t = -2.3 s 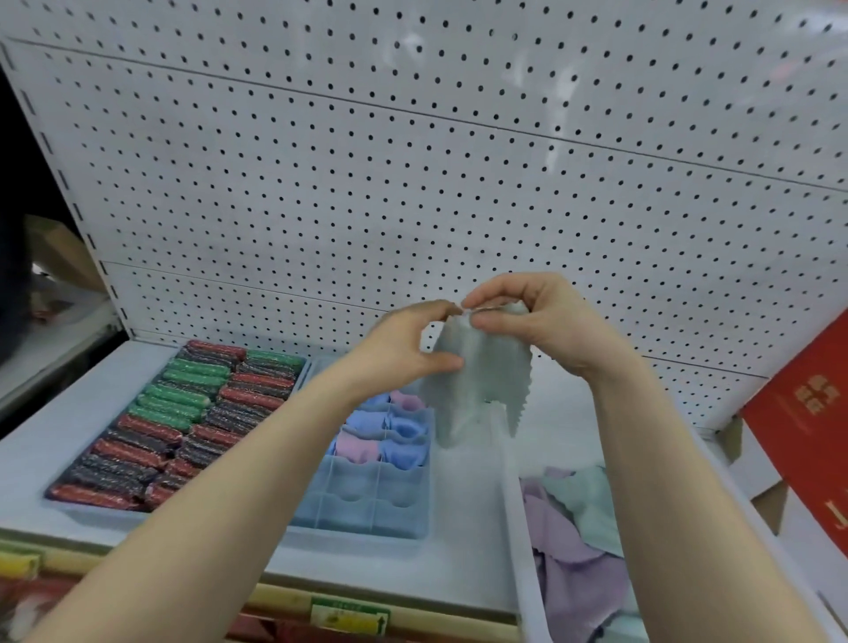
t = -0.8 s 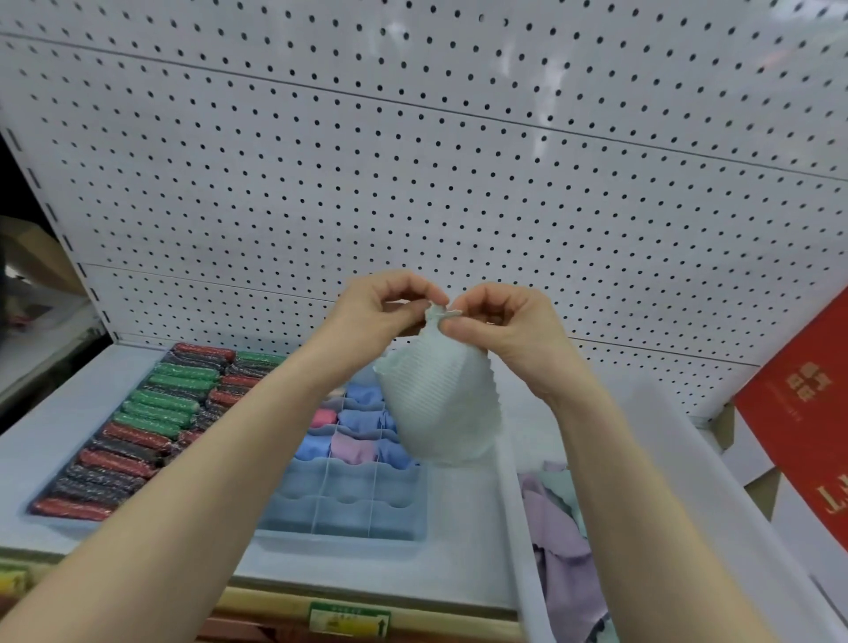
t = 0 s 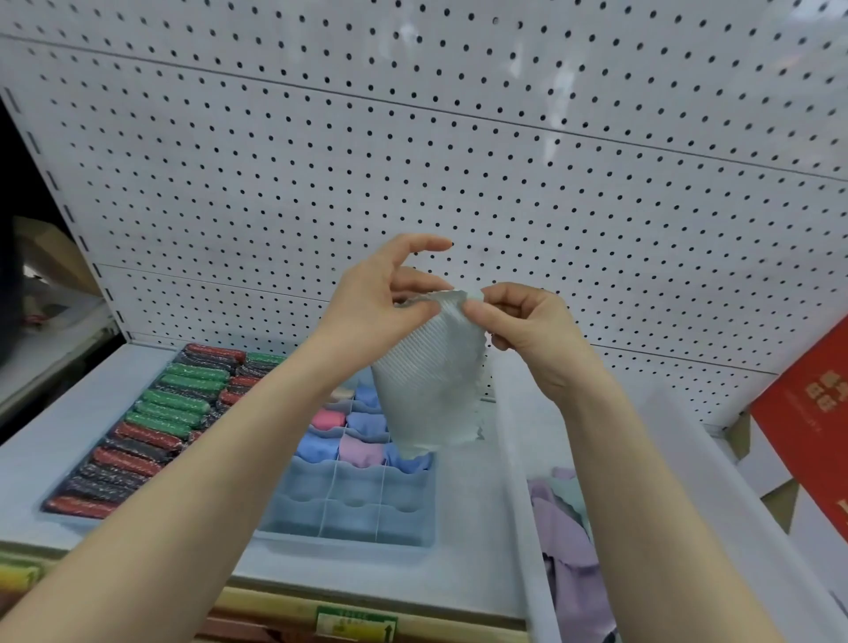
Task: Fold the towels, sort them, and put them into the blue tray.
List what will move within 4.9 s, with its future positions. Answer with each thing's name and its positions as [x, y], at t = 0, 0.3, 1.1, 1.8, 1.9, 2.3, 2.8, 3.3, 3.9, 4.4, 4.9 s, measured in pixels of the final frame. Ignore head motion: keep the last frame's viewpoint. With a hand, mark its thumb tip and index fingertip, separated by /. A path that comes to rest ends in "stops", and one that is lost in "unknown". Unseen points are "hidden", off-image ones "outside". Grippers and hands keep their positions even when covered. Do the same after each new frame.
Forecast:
pale green towel: [431, 374] [433, 368] [427, 338] [432, 374] [422, 360] [423, 354] [428, 347] [455, 344] [448, 370] [417, 359] [396, 405]
left hand: [440, 302]/[451, 243] [452, 297]/[453, 290] [437, 296]/[418, 268] [419, 284]/[418, 277] [428, 275]/[430, 279] [449, 286]/[463, 267] [415, 252]/[429, 248] [427, 341]/[444, 329] [433, 337]/[437, 328] [414, 343]/[413, 326] [400, 406]/[422, 379]
right hand: [464, 307]/[468, 310] [473, 290]/[468, 295] [494, 268]/[496, 269] [479, 285]/[487, 285] [474, 277]/[481, 277] [466, 265]/[454, 268] [438, 342]/[431, 337] [468, 343]/[459, 334] [458, 335]/[459, 326] [436, 381]/[435, 342] [434, 375]/[451, 374]

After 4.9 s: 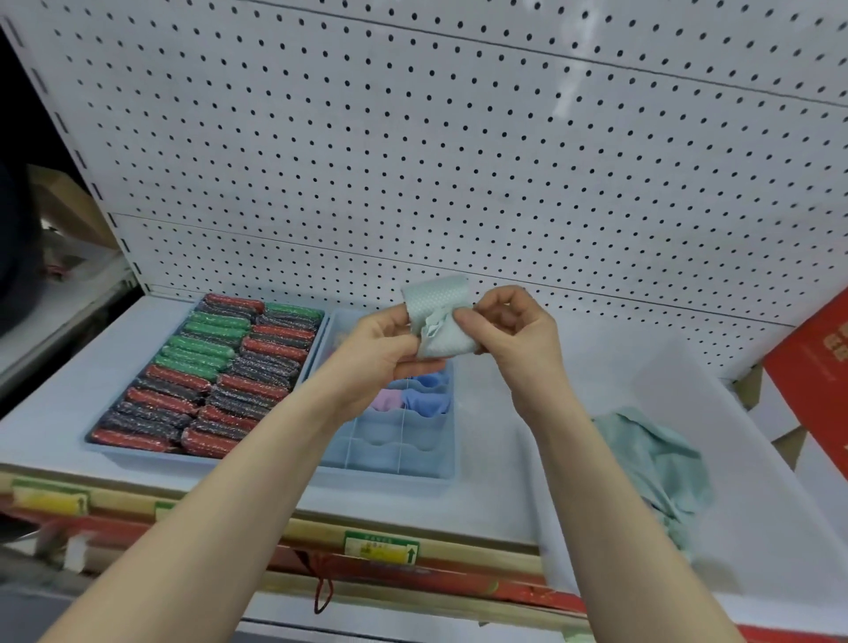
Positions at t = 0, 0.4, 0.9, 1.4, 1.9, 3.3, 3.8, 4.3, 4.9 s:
pale green towel: [440, 318] [390, 357] [319, 396] [294, 401] [291, 409] hidden [344, 420] stops
pale green towel: [655, 467] [655, 467] [655, 467] [655, 467] [655, 467] [547, 321] [441, 321] [474, 286] [447, 312]
left hand: [424, 345]/[446, 320] [393, 361]/[400, 332] [334, 403]/[341, 391] [295, 415]/[298, 391] [295, 414]/[297, 392] [559, 216]/[556, 229] [513, 242]/[512, 227] [385, 223]/[379, 227] [465, 249]/[477, 219]
right hand: [459, 314]/[476, 312] [419, 360]/[422, 338] [368, 390]/[359, 391] [339, 423]/[339, 411] [331, 420]/[331, 413] [645, 314]/[631, 316] [525, 227]/[523, 246] [560, 210]/[556, 218] [488, 223]/[470, 242]

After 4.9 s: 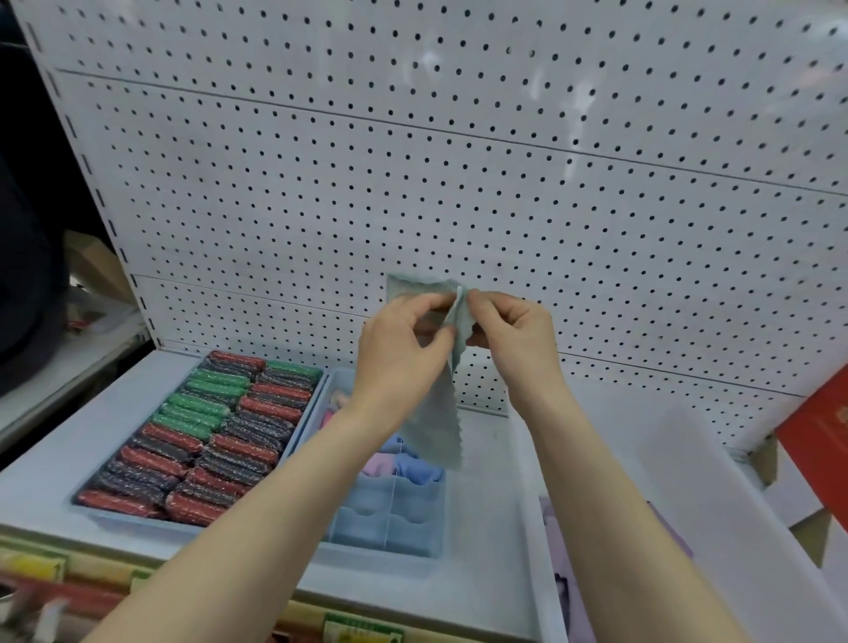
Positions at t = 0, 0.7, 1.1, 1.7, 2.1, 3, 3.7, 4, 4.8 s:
pale green towel: [437, 378] [456, 379] [440, 353] [423, 363] [416, 354] [440, 392] [415, 375] [403, 407] [329, 464]
left hand: [449, 322]/[460, 294] [429, 314]/[428, 305] [404, 291]/[421, 309] [449, 317]/[460, 299] [406, 284]/[418, 274] [414, 346]/[429, 342] [381, 347]/[398, 363] [395, 387]/[405, 380] [337, 446]/[339, 434]
right hand: [473, 297]/[457, 314] [487, 293]/[482, 311] [487, 317]/[490, 324] [454, 288]/[438, 315] [435, 367]/[427, 352] [472, 366]/[460, 369] [433, 376]/[429, 372] [418, 385]/[414, 388] [372, 445]/[347, 446]

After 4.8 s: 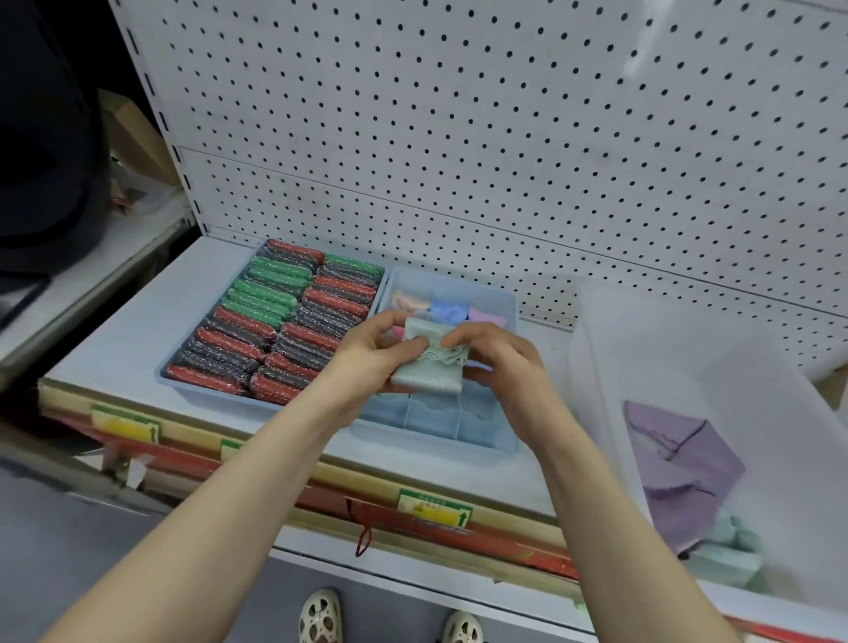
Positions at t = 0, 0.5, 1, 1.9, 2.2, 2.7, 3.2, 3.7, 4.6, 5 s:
pale green towel: [431, 358] [411, 356] [440, 388] [448, 396] stops
lilac towel: [692, 444] [692, 444] [692, 444] [692, 444] [635, 422] [679, 321] [668, 275] [616, 260] [556, 293] [541, 262]
left hand: [426, 342]/[428, 331] [400, 353]/[411, 337] [392, 378]/[408, 357] [471, 358]/[481, 347] [582, 371]/[593, 349] [711, 323]/[676, 287] [724, 183]/[730, 196] [579, 314]/[567, 308] [534, 277]/[537, 250] [540, 252]/[539, 244]
right hand: [467, 343]/[445, 341] [441, 365]/[413, 340] [459, 396]/[453, 382] [627, 351]/[614, 345] [660, 425]/[658, 402] [735, 280]/[724, 296] [755, 166]/[758, 163] [699, 157]/[693, 164] [593, 274]/[589, 279] [589, 272]/[596, 257]

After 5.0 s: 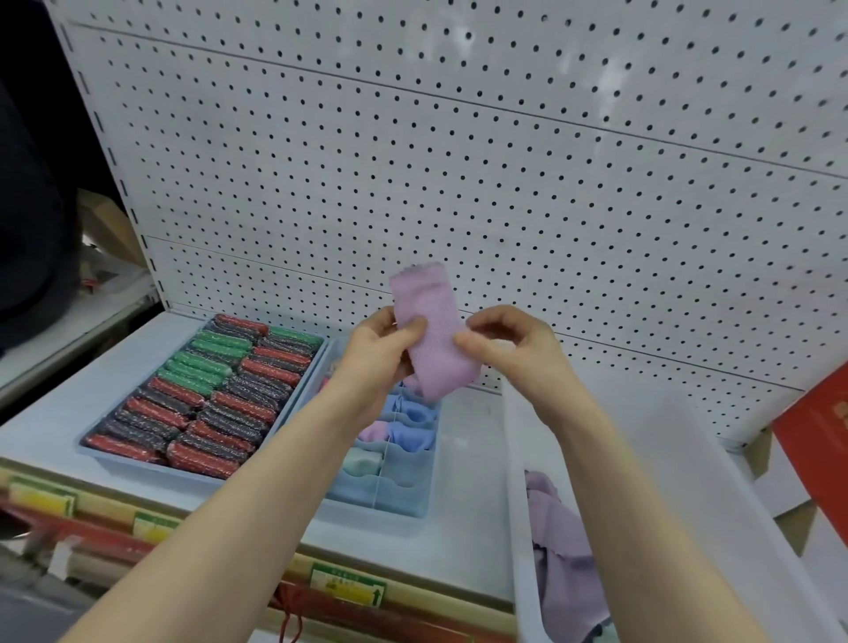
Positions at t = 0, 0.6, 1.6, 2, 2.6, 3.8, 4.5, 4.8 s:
lilac towel: [433, 331] [435, 342] [426, 318] [423, 329] [395, 382] [407, 472] stops
lilac towel: [563, 559] [563, 559] [563, 559] [563, 559] [563, 559] [563, 559] [566, 517] [593, 413]
left hand: [422, 323]/[426, 316] [429, 325]/[439, 308] [418, 357]/[426, 316] [413, 342]/[420, 324] [374, 376]/[377, 358] [358, 455]/[368, 443] [507, 408]/[512, 392] [566, 393]/[537, 356]
right hand: [458, 340]/[470, 327] [449, 326]/[449, 319] [438, 335]/[449, 335] [437, 334]/[440, 315] [409, 362]/[390, 363] [408, 447]/[402, 446] [582, 448]/[567, 451] [603, 361]/[582, 340]

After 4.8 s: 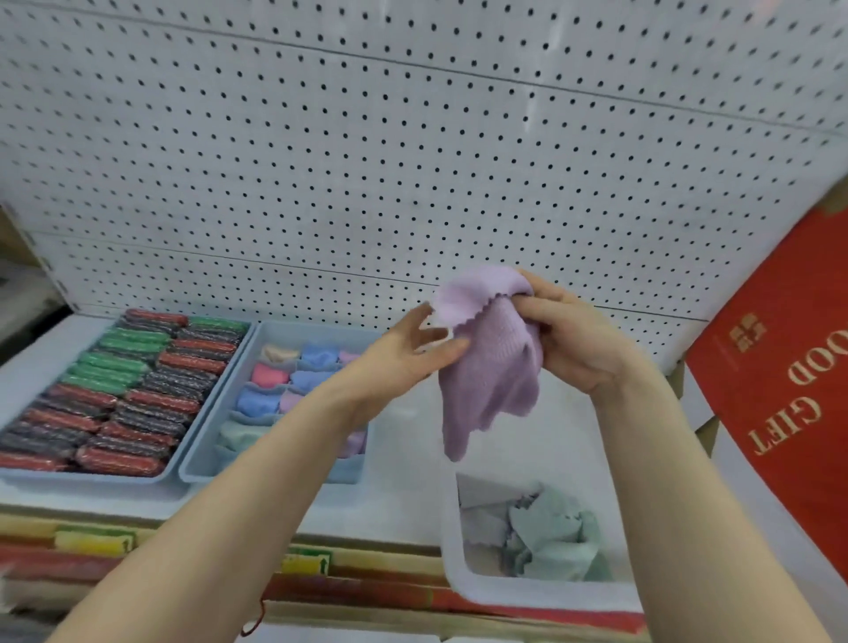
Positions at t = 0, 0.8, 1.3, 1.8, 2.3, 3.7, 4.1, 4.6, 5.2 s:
lilac towel: [488, 355] [315, 327] [283, 279] [298, 297] [292, 334] [294, 326] [303, 302] [264, 285] [290, 310]
left hand: [469, 342]/[450, 312] [331, 187]/[327, 215] [246, 172]/[251, 209] [191, 232]/[197, 238] [182, 266]/[190, 265] [321, 261]/[333, 215] [295, 266]/[292, 250] [270, 219]/[286, 212] [304, 236]/[308, 281]
right hand: [500, 307]/[479, 288] [386, 245]/[384, 256] [365, 250]/[387, 273] [420, 267]/[399, 243] [378, 281]/[360, 265] [330, 260]/[335, 251] [359, 233]/[369, 227] [362, 233]/[366, 237] [342, 246]/[354, 259]

